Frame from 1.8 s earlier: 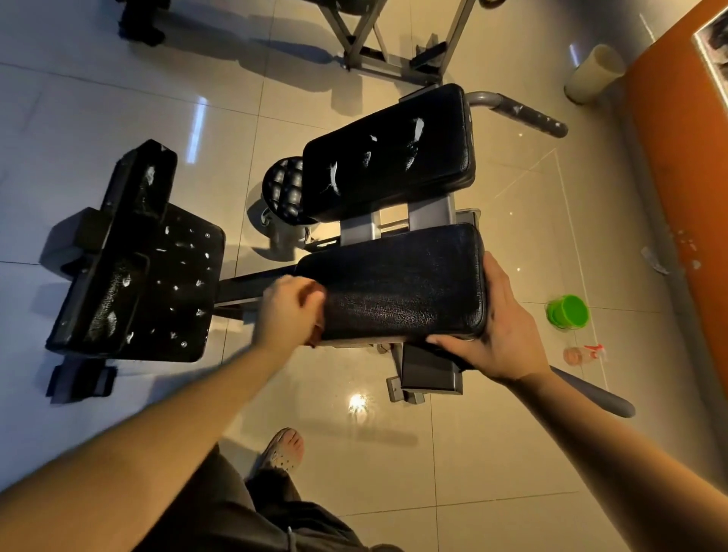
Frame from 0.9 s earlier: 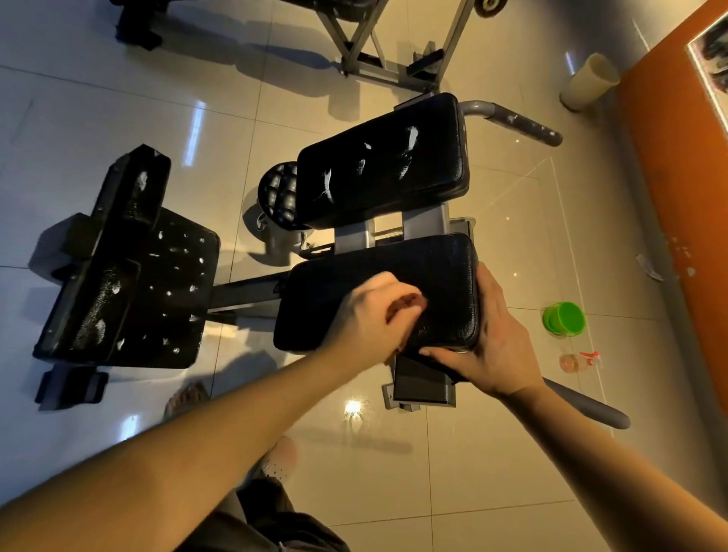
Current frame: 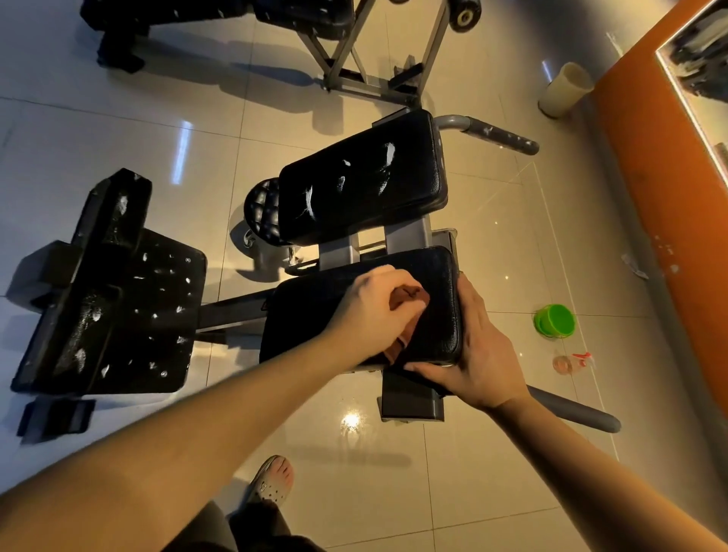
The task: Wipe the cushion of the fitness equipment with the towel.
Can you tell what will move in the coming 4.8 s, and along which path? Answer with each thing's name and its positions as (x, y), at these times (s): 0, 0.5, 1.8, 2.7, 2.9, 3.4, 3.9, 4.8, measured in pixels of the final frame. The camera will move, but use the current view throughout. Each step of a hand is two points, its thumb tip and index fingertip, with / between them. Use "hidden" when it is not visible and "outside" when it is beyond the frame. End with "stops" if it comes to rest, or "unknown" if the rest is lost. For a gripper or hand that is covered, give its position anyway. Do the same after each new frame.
reddish-brown towel: (406, 316) (409, 278) (409, 305) (407, 339) (287, 327) (320, 281) (347, 287) (257, 324)
left hand: (418, 299)/(420, 289) (415, 267)/(415, 258) (418, 300)/(419, 291) (415, 336)/(417, 328) (289, 306)/(287, 301) (320, 281)/(318, 276) (349, 288)/(349, 280) (256, 327)/(258, 317)

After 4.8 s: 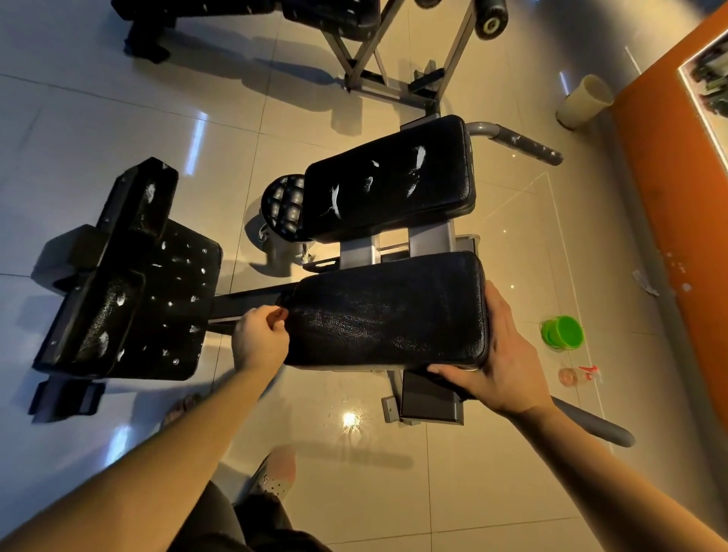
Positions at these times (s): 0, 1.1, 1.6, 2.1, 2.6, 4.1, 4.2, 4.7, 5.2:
reddish-brown towel: (279, 318) (291, 299) (329, 300) (361, 279) (396, 268) (462, 313) (458, 330) (394, 285) (444, 241)
left hand: (278, 321)/(279, 311) (298, 303)/(291, 284) (327, 308)/(330, 293) (358, 288)/(359, 275) (393, 274)/(395, 261) (455, 317)/(463, 288) (451, 337)/(461, 310) (390, 289)/(394, 269) (440, 242)/(451, 227)
right hand: (432, 361)/(478, 274) (433, 363)/(478, 277) (431, 364)/(477, 278) (432, 360)/(477, 276) (432, 359)/(480, 275) (433, 363)/(485, 277) (434, 364)/(486, 277) (435, 360)/(486, 276) (438, 318)/(465, 281)

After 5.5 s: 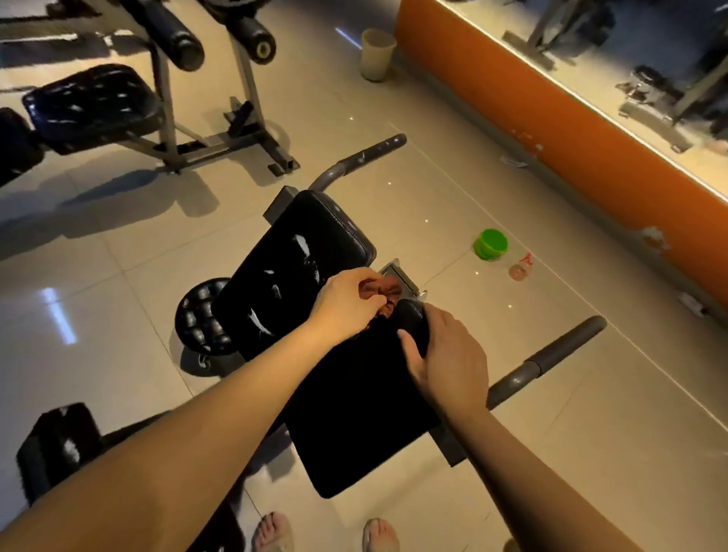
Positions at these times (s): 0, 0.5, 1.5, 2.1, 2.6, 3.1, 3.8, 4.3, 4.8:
reddish-brown towel: (382, 294) (409, 296) (403, 295) (317, 369) (295, 390) (287, 391) (297, 457) (310, 536) (295, 459)
left hand: (382, 298)/(385, 283) (404, 294)/(420, 288) (398, 297)/(412, 285) (313, 374)/(327, 360) (291, 393)/(304, 382) (281, 395)/(295, 384) (287, 450)/(279, 434) (310, 515)/(304, 493) (293, 445)/(303, 404)
right hand: (402, 328)/(420, 309) (406, 333)/(428, 310) (407, 332)/(428, 313) (405, 332)/(428, 313) (405, 339)/(427, 305) (337, 419)/(343, 380) (341, 427)/(346, 387) (341, 427)/(345, 387) (313, 435)/(314, 400)

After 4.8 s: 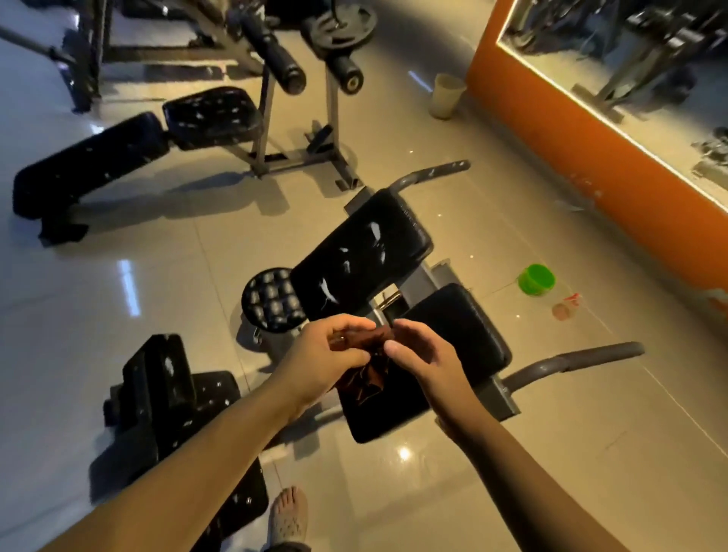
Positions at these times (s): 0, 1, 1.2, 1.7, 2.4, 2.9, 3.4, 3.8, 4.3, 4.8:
reddish-brown towel: (366, 362) (618, 295) (575, 279) (512, 250) (420, 197) (410, 193) (438, 228) (437, 223) (403, 187) (433, 221)
left hand: (365, 354)/(377, 326) (611, 283)/(609, 279) (575, 266)/(569, 264) (525, 248)/(486, 257) (428, 243)/(404, 244) (425, 244)/(406, 243) (428, 243)/(407, 243) (429, 243)/(410, 247) stops
right hand: (385, 342)/(385, 325) (625, 273)/(618, 271) (577, 257)/(561, 253) (500, 227)/(494, 225) (411, 188)/(413, 188) (408, 190)/(406, 190) (439, 229)/(433, 233) (435, 223)/(431, 221) (402, 183)/(396, 184) (431, 221)/(426, 219)

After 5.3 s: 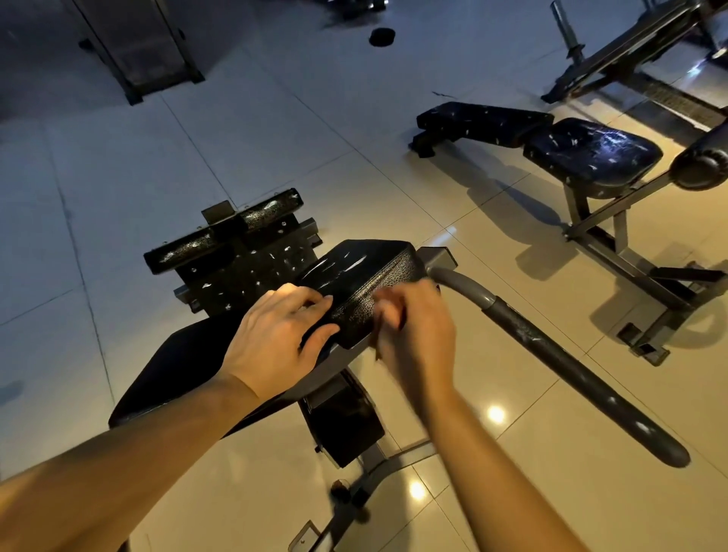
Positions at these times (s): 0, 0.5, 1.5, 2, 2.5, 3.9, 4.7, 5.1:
reddish-brown towel: (387, 307) (405, 281) (360, 329) (373, 332) (416, 263) (462, 241) (513, 292) (571, 339)
left hand: (331, 324)/(326, 300) (329, 321)/(324, 300) (329, 324)/(317, 296) (327, 325)/(318, 296) (330, 324)/(321, 299) (330, 325)/(322, 298) (558, 377)/(557, 390) (672, 439)/(652, 452)
right hand: (383, 299)/(384, 289) (398, 276)/(404, 271) (360, 322)/(357, 311) (371, 320)/(372, 309) (416, 247)/(423, 246) (468, 232)/(472, 223) (509, 293)/(495, 293) (561, 331)/(555, 342)

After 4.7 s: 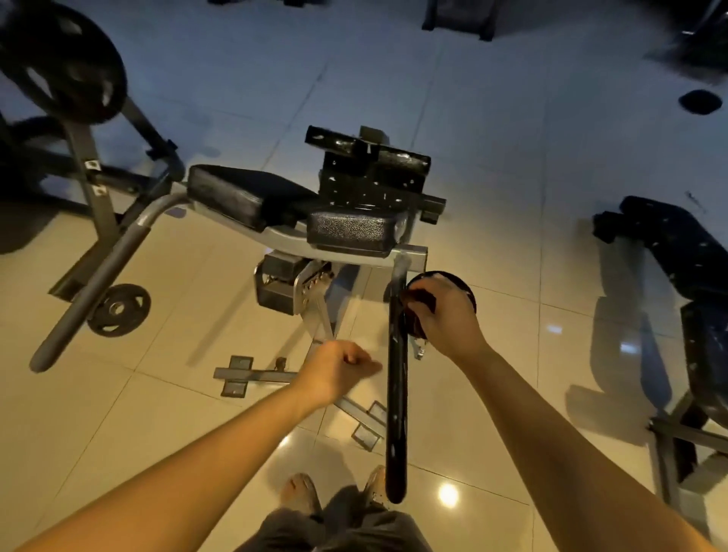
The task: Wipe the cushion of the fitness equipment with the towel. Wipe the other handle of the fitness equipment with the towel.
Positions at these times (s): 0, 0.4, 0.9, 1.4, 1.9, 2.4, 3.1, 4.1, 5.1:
reddish-brown towel: (416, 304) (412, 360) (405, 439) (417, 451) (415, 469) (416, 441) (415, 465) (417, 378) (418, 393)
left hand: (379, 367)/(374, 375) (398, 473)/(385, 471) (396, 479)/(390, 473) (400, 480)/(396, 481) (392, 477)/(396, 473) (397, 482)/(398, 474) (397, 486)/(399, 483) (391, 483)/(398, 485) (398, 475)/(403, 471)
right hand: (413, 301)/(406, 293) (411, 349)/(400, 349) (407, 417)/(395, 420) (413, 433)/(401, 434) (416, 452)/(402, 460) (410, 429)/(398, 433) (405, 452)/(393, 459) (413, 369)/(401, 364) (407, 384)/(396, 380)

